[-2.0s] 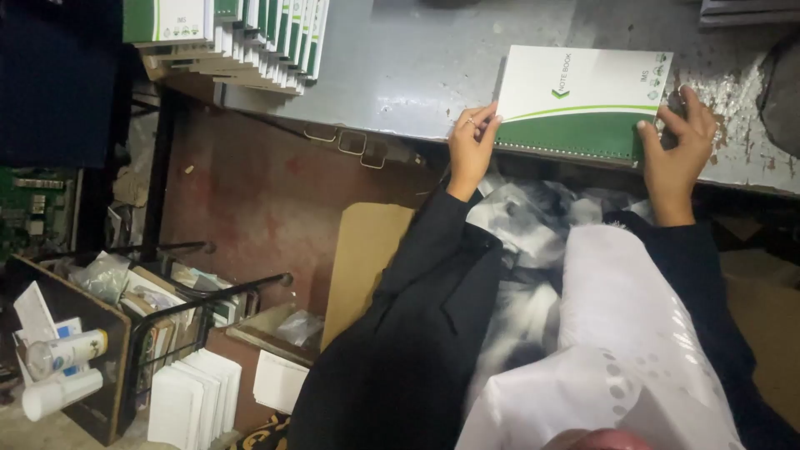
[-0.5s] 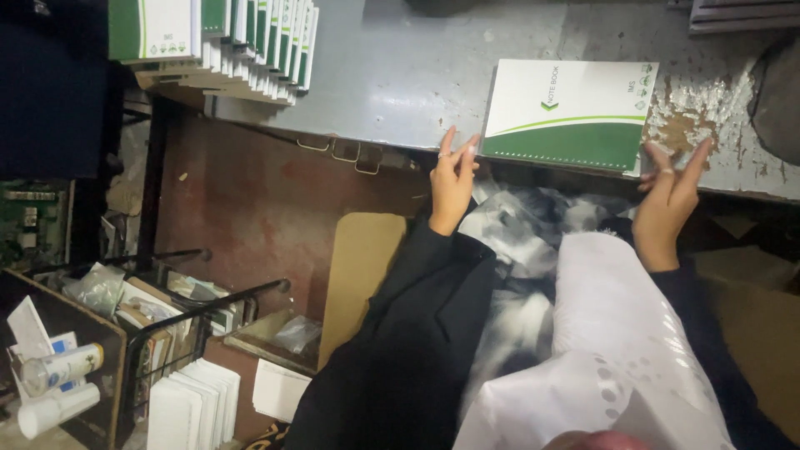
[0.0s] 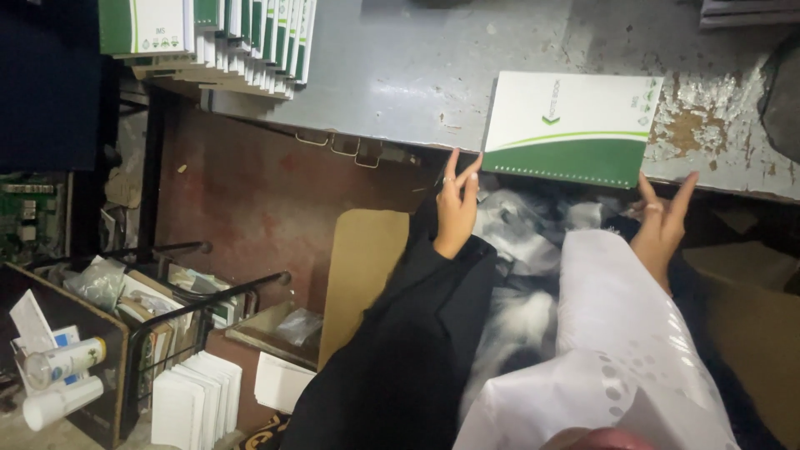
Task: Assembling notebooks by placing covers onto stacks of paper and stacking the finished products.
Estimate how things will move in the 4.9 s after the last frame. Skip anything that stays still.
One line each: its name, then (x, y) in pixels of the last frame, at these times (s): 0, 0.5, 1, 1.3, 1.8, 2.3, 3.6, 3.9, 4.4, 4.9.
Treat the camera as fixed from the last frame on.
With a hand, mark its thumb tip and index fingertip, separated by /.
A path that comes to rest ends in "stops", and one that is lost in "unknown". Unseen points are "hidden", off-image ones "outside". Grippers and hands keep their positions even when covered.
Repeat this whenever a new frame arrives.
green and white notebook: (572, 129) (567, 146) (567, 154) (597, 122) (572, 104) (222, 14) outside stops
green and white front cover: hidden hidden hidden hidden outside outside outside outside (359, 43) (352, 72)
left hand: (472, 176)/(455, 149) (493, 166)/(498, 160) (494, 174)/(496, 172) (494, 142)/(501, 130) (473, 131)/(474, 120) (142, 51)/(142, 58) (69, 131)/(76, 116) (284, 104)/(281, 91) (349, 110)/(340, 107) (362, 127)/(345, 115)
right hand: (653, 203)/(695, 175) (635, 185)/(649, 182) (623, 194)/(646, 171) (649, 156)/(651, 155) (619, 147)/(635, 161) (266, 38)/(285, 30) outside outside outside outside

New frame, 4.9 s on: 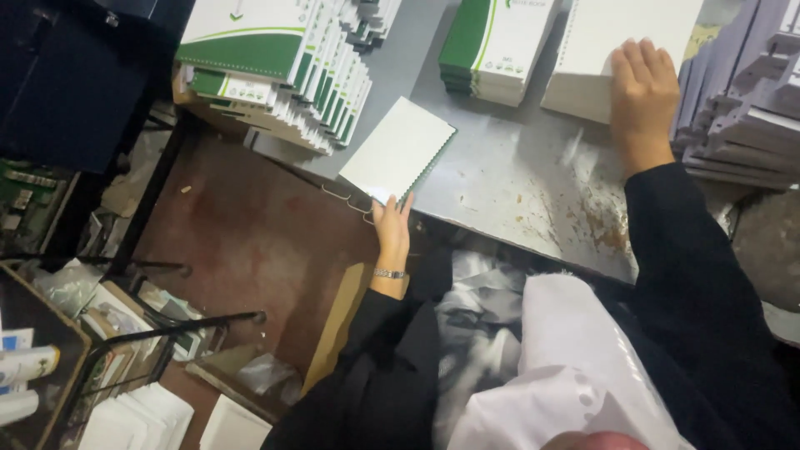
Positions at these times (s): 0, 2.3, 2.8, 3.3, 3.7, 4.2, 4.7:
white punched back cover: (629, 31) (568, 233) (568, 235) (593, 253) stops
stack of punched printed pages: hidden hidden outside (710, 175) (525, 260) (545, 253) (585, 228)
left hand: (393, 196)/(379, 182) (517, 221)/(506, 200) (510, 220)/(506, 200) (536, 235)/(577, 231) (488, 259)/(485, 245) (499, 260)/(506, 240) (523, 216)/(524, 198)

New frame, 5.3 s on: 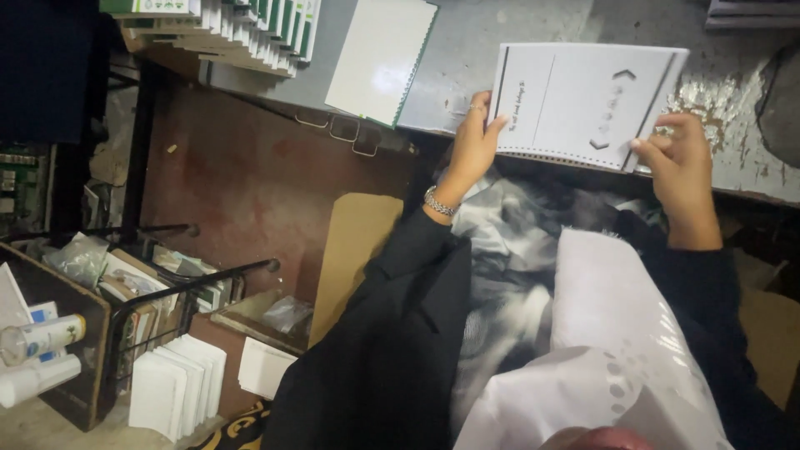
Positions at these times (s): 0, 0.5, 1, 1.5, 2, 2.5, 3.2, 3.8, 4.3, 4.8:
green and white front cover: (381, 60) (381, 60) (381, 60) (381, 60) (381, 60) (381, 60) (381, 60) (380, 60) (369, 68) (547, 80)
stack of punched printed pages: (585, 106) (572, 114) (572, 114) (570, 112) (571, 111) (573, 115) (574, 114) (565, 115) stops
left hand: (504, 115)/(497, 94) (510, 121)/(495, 93) (504, 110)/(495, 94) (495, 109)/(493, 96) (489, 112)/(494, 99) (490, 117)/(495, 104) (492, 120)/(495, 104) (421, 133)/(380, 86) (356, 131)/(354, 107) (516, 159)/(507, 152)
right hand: (635, 141)/(656, 124) (620, 143)/(637, 127) (632, 135)/(643, 123) (648, 137)/(645, 129) (649, 140)/(645, 128) (647, 148)/(646, 136) (646, 148)/(647, 133) (651, 148)/(647, 133) (679, 155)/(670, 140) (544, 186)/(557, 166)

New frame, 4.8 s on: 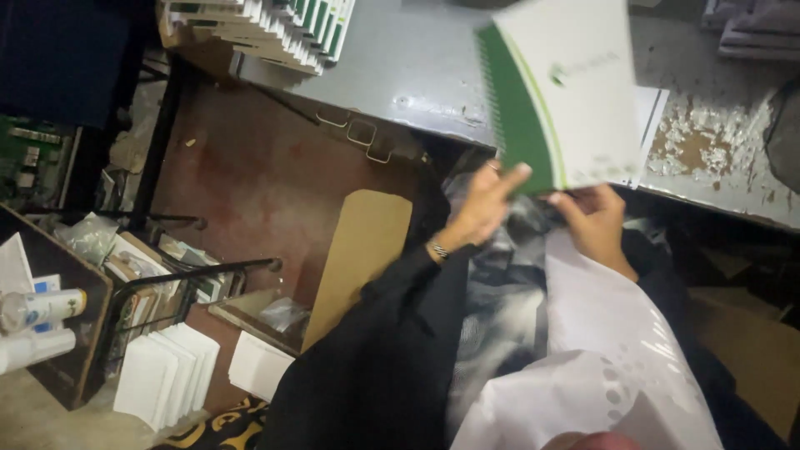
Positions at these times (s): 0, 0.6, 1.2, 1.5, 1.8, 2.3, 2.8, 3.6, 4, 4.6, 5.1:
green and white front cover: (562, 94) (596, 124) (598, 120) (594, 123) (590, 126) (591, 126) (591, 126) (583, 131) (559, 155) (559, 171) (591, 140)
left hand: (528, 164)/(519, 158) (504, 128)/(502, 109) (520, 127)/(512, 107) (517, 131)/(508, 111) (515, 133)/(507, 115) (515, 133)/(511, 118) (502, 137)/(496, 139) (518, 155)/(520, 168) (495, 180)/(494, 191) (490, 174)/(491, 170) (495, 142)/(499, 133)
right hand: (554, 194)/(567, 176) (660, 150)/(682, 129) (638, 138)/(675, 110) (631, 141)/(660, 113) (626, 144)/(658, 120) (626, 143)/(664, 119) (669, 154)/(703, 130) (643, 191)/(618, 197) (615, 193)/(608, 191) (614, 205)/(623, 194) (635, 155)/(646, 172)

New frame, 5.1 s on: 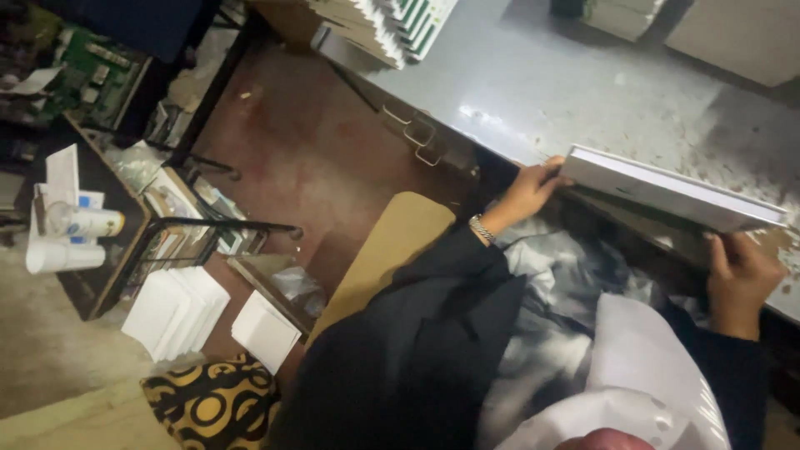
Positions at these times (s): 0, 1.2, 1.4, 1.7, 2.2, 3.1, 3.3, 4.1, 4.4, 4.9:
green and white front cover: (669, 200) outside outside (404, 143) (419, 167) hidden hidden hidden hidden outside
green and white front cover: hidden hidden hidden hidden hidden hidden hidden hidden outside (554, 80)
left hand: (570, 175)/(576, 167) outside (263, 50)/(266, 36) (320, 158)/(334, 148) (335, 158)/(355, 150) (300, 86)/(309, 76) (303, 87)/(313, 77) (303, 78)/(314, 73) (350, 56)/(371, 66) (496, 115)/(517, 110)

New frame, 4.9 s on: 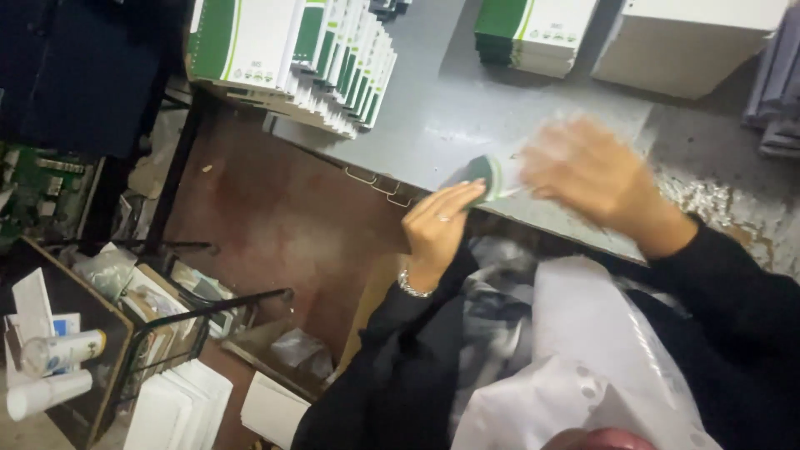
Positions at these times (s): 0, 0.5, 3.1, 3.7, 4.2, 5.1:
green and white front cover: (506, 175) (448, 150) (495, 157) stops
white punched back cover: (706, 13) (742, 12) outside stops
stack of punched printed pages: hidden hidden outside (628, 238) (663, 223) (661, 223)
left hand: (459, 190)/(478, 186) (441, 195)/(424, 179) (601, 200)/(667, 256) (553, 219)/(548, 191) (581, 198)/(590, 180) (576, 199)/(583, 180)
right hand: (544, 187)/(535, 150) (708, 23)/(699, 38) outside (775, 278)/(706, 255) (709, 255)/(703, 256) (707, 254)/(704, 264)

